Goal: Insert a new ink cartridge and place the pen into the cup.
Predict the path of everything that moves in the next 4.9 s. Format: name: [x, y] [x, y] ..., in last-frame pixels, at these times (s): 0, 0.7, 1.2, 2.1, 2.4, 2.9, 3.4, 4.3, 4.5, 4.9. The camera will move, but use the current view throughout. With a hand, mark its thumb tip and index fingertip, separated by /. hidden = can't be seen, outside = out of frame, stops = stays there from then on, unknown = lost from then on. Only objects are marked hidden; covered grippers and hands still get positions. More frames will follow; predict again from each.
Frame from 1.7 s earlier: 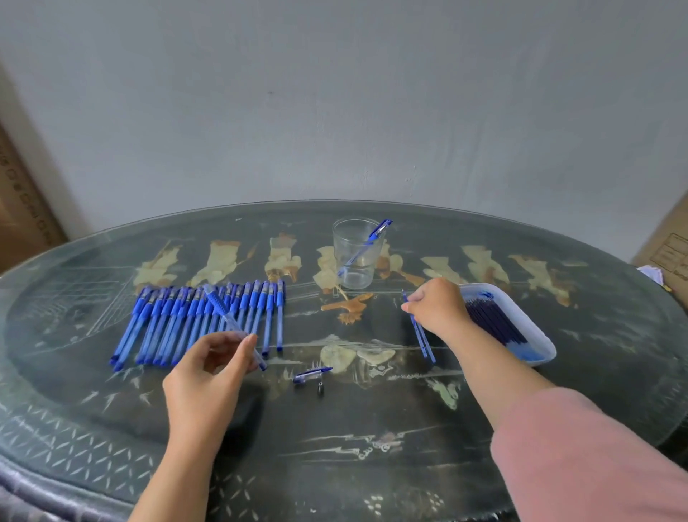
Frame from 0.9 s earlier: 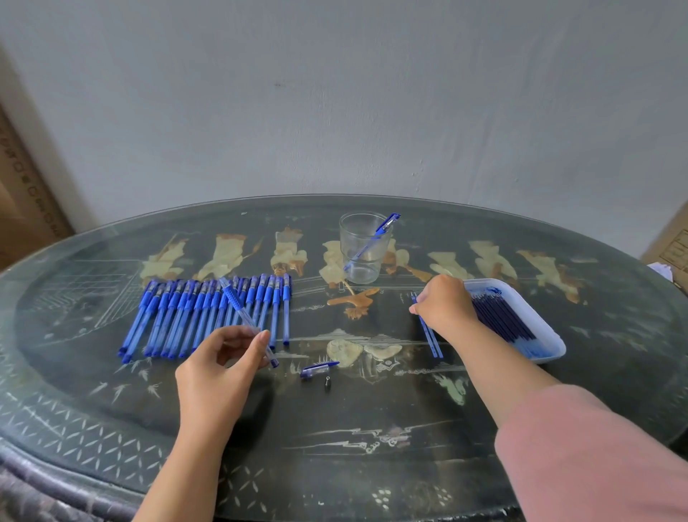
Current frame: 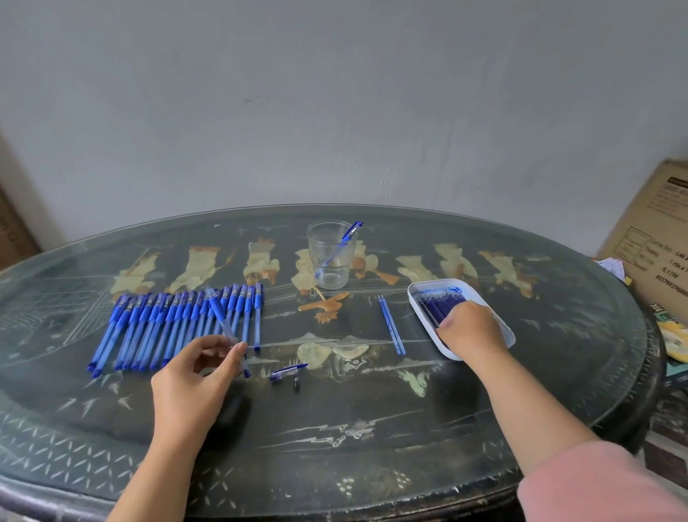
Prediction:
blue pen: [228, 332] [235, 331] [237, 352] [238, 357] stops
small metal pen tip: [297, 383] [297, 383] [297, 383] [297, 383] [297, 383] [294, 385] [235, 299] [230, 322] stops
dark blue ink cartridge: hidden hidden [293, 275] [241, 254] [225, 288] hidden hidden hidden hidden hidden
left hand: [246, 348]/[235, 346] [252, 354]/[243, 350] [247, 384]/[238, 378] stops
right hand: [454, 327]/[453, 330] [450, 324]/[451, 337] [281, 292]/[283, 293] [233, 278]/[240, 277] [224, 324]/[228, 322] [290, 388]/[301, 379] [233, 305]/[230, 302] [226, 327]/[233, 323] [217, 328]/[230, 307] [228, 328]/[224, 315]

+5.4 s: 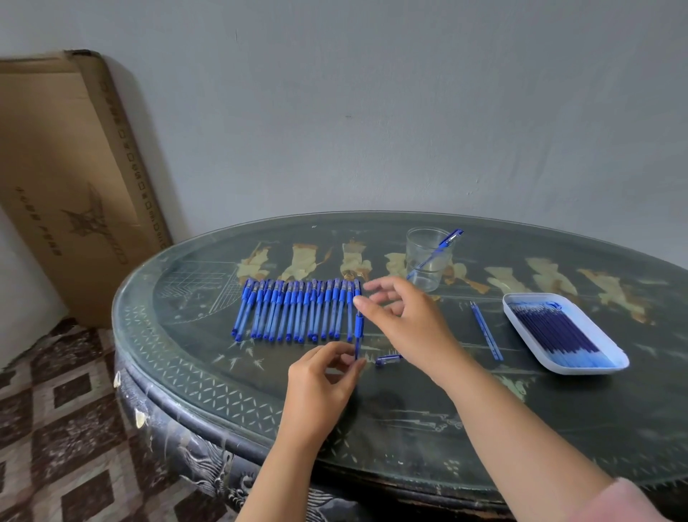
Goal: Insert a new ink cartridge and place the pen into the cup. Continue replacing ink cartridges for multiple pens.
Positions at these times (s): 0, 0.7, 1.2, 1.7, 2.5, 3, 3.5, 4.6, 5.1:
blue pen: [358, 342] [356, 341] [345, 340] [359, 344] [358, 344] [369, 334] [467, 221] [434, 256] [434, 256]
clear and blue pen cap: [388, 361] [388, 361] [393, 308] [366, 285] [358, 300] [379, 302] [498, 204] [448, 237] [448, 237]
small metal pen tip: [358, 306] [356, 307] [336, 297] [360, 308] hidden hidden hidden hidden hidden
left hand: [363, 366]/[357, 357] [361, 365]/[357, 356] [352, 362]/[355, 348] [361, 368]/[364, 351] [360, 368]/[363, 349] [363, 368]/[364, 351] [275, 313]/[277, 305] [275, 316]/[282, 313] [276, 316]/[282, 313]
right hand: [358, 301]/[361, 292] [392, 332]/[382, 320] [389, 312]/[389, 301] [355, 286]/[358, 274] [348, 306]/[358, 300] [368, 320]/[375, 298] [486, 212]/[510, 197] [357, 313]/[364, 334] [382, 317]/[377, 325]

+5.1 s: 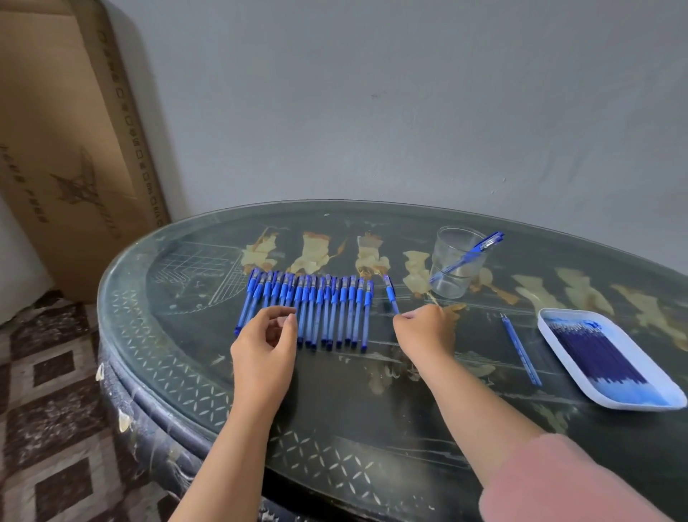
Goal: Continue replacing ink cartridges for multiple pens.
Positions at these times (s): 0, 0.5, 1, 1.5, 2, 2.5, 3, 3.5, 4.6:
blue pen: [396, 308] [469, 393] [465, 423] [475, 421] [492, 408] [473, 417] [473, 416] [469, 413] [482, 404]
clear and blue pen cap: [388, 283] [421, 380] [419, 407] [422, 405] [397, 377] [413, 385] stops
small metal pen tip: hidden hidden hidden hidden [437, 382] [424, 401] [423, 400] [420, 398] [406, 386]
left hand: [289, 318]/[296, 314] [417, 392]/[425, 365] [421, 417]/[429, 405] [414, 397]/[415, 409] [394, 388]/[394, 379] [420, 411]/[425, 400] [424, 401]/[420, 405] [435, 412]/[428, 385] [404, 395]/[407, 384]
right hand: [405, 324]/[401, 334] [490, 401]/[486, 398] [442, 420]/[443, 419] [456, 416]/[451, 420] [476, 406]/[466, 398] [457, 414]/[447, 408] [453, 413]/[450, 408] [451, 415]/[448, 406] [474, 403]/[460, 393]

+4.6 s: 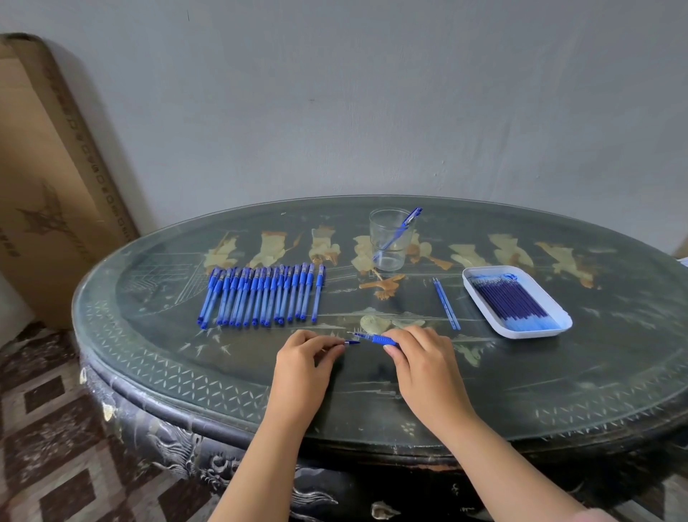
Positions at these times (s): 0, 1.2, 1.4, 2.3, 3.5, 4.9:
blue pen: [393, 343] [342, 337] [342, 336] [326, 322] [294, 285] [303, 291]
light blue ink cartridge: [360, 335] [346, 287] [342, 287] [441, 250] [443, 305] [443, 300]
left hand: [341, 351]/[342, 341] [357, 362]/[344, 357] [356, 363]/[343, 360] [339, 348]/[332, 342] [306, 299]/[303, 295] [314, 305]/[310, 300]
right hand: [395, 347]/[387, 343] [337, 325]/[340, 325] [350, 299]/[347, 298] [454, 226]/[454, 215] [429, 288]/[433, 286] [507, 308]/[507, 312]

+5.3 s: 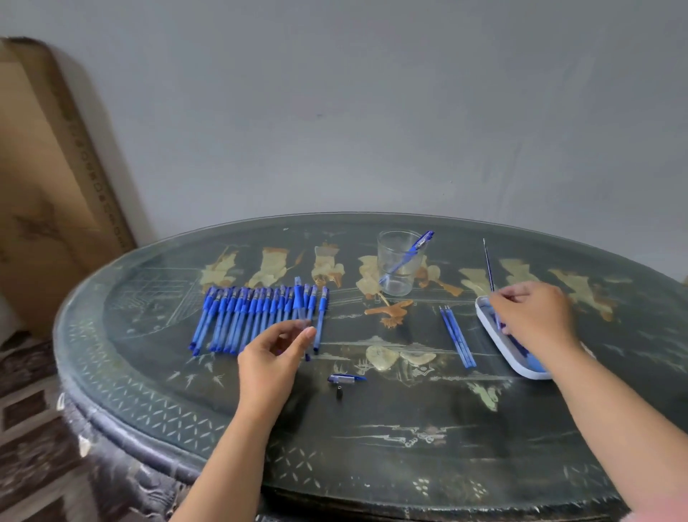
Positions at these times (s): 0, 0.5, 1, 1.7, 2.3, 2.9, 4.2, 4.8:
blue pen: [302, 317] [288, 345] [293, 345] [288, 346] [292, 350] stops
small metal pen tip: [339, 392] [339, 392] [339, 392] [340, 391] [309, 302] [293, 315] [290, 320] [299, 315]
dark blue ink cartridge: [491, 282] [329, 265] [315, 260] hidden hidden hidden hidden hidden
left hand: [312, 335]/[309, 326] [294, 367]/[289, 357] [296, 370]/[292, 357] [294, 369]/[288, 357] [297, 373]/[290, 360] stops
right hand: [499, 302]/[497, 317] [320, 278]/[315, 285] [308, 281]/[310, 283] [341, 384]/[342, 377] [310, 310]/[310, 309] [289, 318]/[296, 316] [279, 318]/[297, 316] [330, 318]/[318, 308]

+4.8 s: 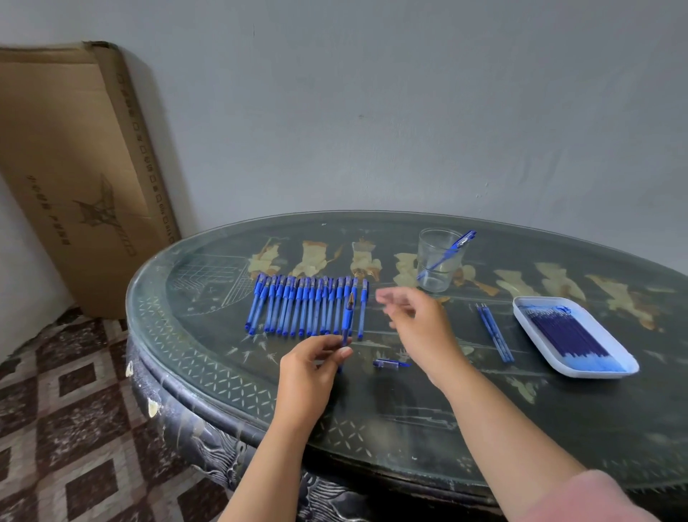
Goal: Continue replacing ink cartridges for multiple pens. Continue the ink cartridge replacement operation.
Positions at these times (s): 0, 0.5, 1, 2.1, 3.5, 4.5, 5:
blue pen: [346, 333] [347, 332] [348, 332] [422, 288] [447, 256] stops
blue pen: [362, 310] [362, 310] [362, 310] [362, 310] [362, 310] [429, 302] [527, 390]
clear and blue pen cap: [390, 364] [391, 324] [357, 292] [446, 258] [463, 237] hidden hidden
left hand: [348, 354]/[344, 344] [349, 355]/[344, 341] [350, 354]/[343, 343] [352, 324]/[350, 320] [301, 309]/[305, 310] [339, 331]/[338, 306] [441, 379]/[449, 370]
right hand: [382, 306]/[370, 296] [395, 322]/[389, 314] [358, 293]/[355, 280] [434, 274]/[447, 252] [385, 297]/[384, 309] [430, 332]/[423, 331] [471, 396]/[467, 383]

